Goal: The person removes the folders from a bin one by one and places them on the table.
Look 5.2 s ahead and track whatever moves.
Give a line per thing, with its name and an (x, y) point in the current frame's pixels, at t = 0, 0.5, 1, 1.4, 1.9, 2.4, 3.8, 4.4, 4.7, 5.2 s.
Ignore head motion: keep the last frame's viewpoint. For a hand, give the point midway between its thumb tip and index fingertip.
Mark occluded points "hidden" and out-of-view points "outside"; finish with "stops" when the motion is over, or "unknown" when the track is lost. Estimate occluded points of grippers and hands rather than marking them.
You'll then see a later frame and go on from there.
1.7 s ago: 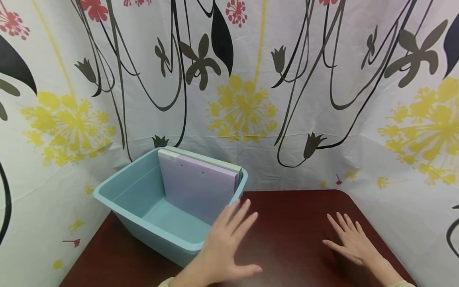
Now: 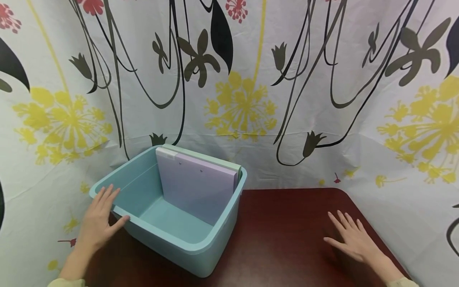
left hand: (130, 202) (121, 203) stops
right hand: (330, 224) (325, 221) (317, 212) (309, 203) (296, 194) (279, 180) (224, 170) (218, 174) stops

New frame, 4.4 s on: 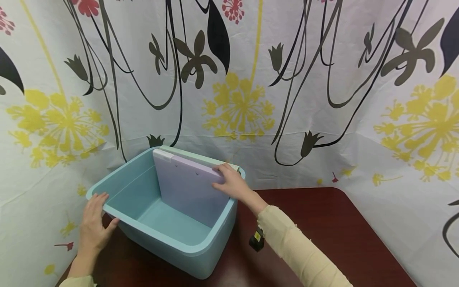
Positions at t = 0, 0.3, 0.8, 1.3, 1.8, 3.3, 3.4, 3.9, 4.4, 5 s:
purple folder: (192, 187) (192, 187) (190, 187) (189, 183) (189, 169) (206, 133) (209, 130) (234, 124) (258, 126) (290, 134)
right hand: (216, 175) (215, 176) (215, 175) (219, 171) (228, 162) (261, 151) (265, 151) (291, 153) (316, 157) (345, 171)

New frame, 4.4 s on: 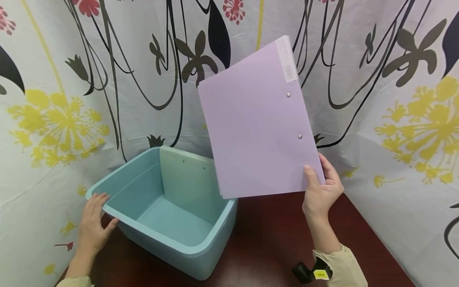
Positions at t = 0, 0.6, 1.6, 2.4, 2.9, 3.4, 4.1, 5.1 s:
purple folder: (258, 127) (290, 135) (301, 172) (289, 197) (283, 209) (279, 215) (273, 223) (270, 227)
right hand: (316, 159) (346, 173) (357, 201) (343, 218) (333, 228) (326, 233) (317, 236) (313, 242)

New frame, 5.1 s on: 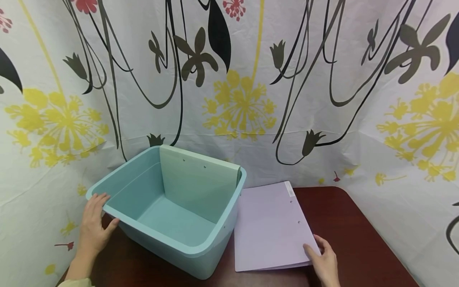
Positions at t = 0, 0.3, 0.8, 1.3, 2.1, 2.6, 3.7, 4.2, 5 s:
right hand: (314, 241) (315, 243) (319, 244) (316, 223) (290, 186) (273, 169) (239, 157) (227, 156) (221, 166)

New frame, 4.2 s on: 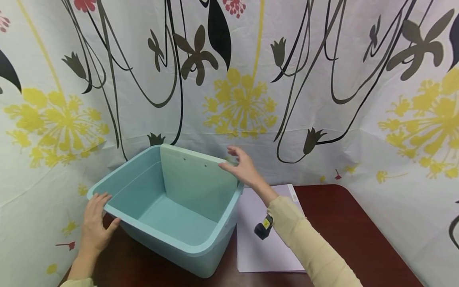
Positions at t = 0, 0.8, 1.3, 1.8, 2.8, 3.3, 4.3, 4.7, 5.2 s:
pale green folder: (198, 183) (198, 183) (197, 182) (196, 166) (206, 132) (227, 121) (284, 118) (306, 129) (327, 154)
right hand: (228, 155) (222, 165) (224, 166) (231, 157) (259, 145) (286, 141) (348, 150) (370, 160) (388, 181)

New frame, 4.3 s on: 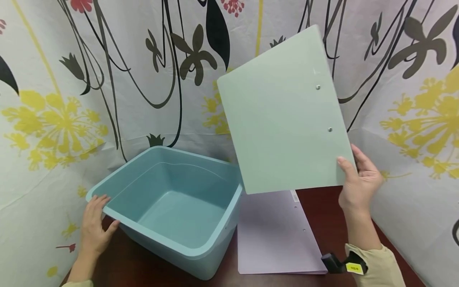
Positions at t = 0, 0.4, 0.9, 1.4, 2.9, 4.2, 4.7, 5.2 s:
pale green folder: (283, 118) (306, 129) (327, 154) (337, 178) (334, 215) (333, 222) (333, 224) (334, 226)
right hand: (349, 150) (372, 161) (391, 182) (399, 201) (392, 226) (388, 241) (385, 246) unknown

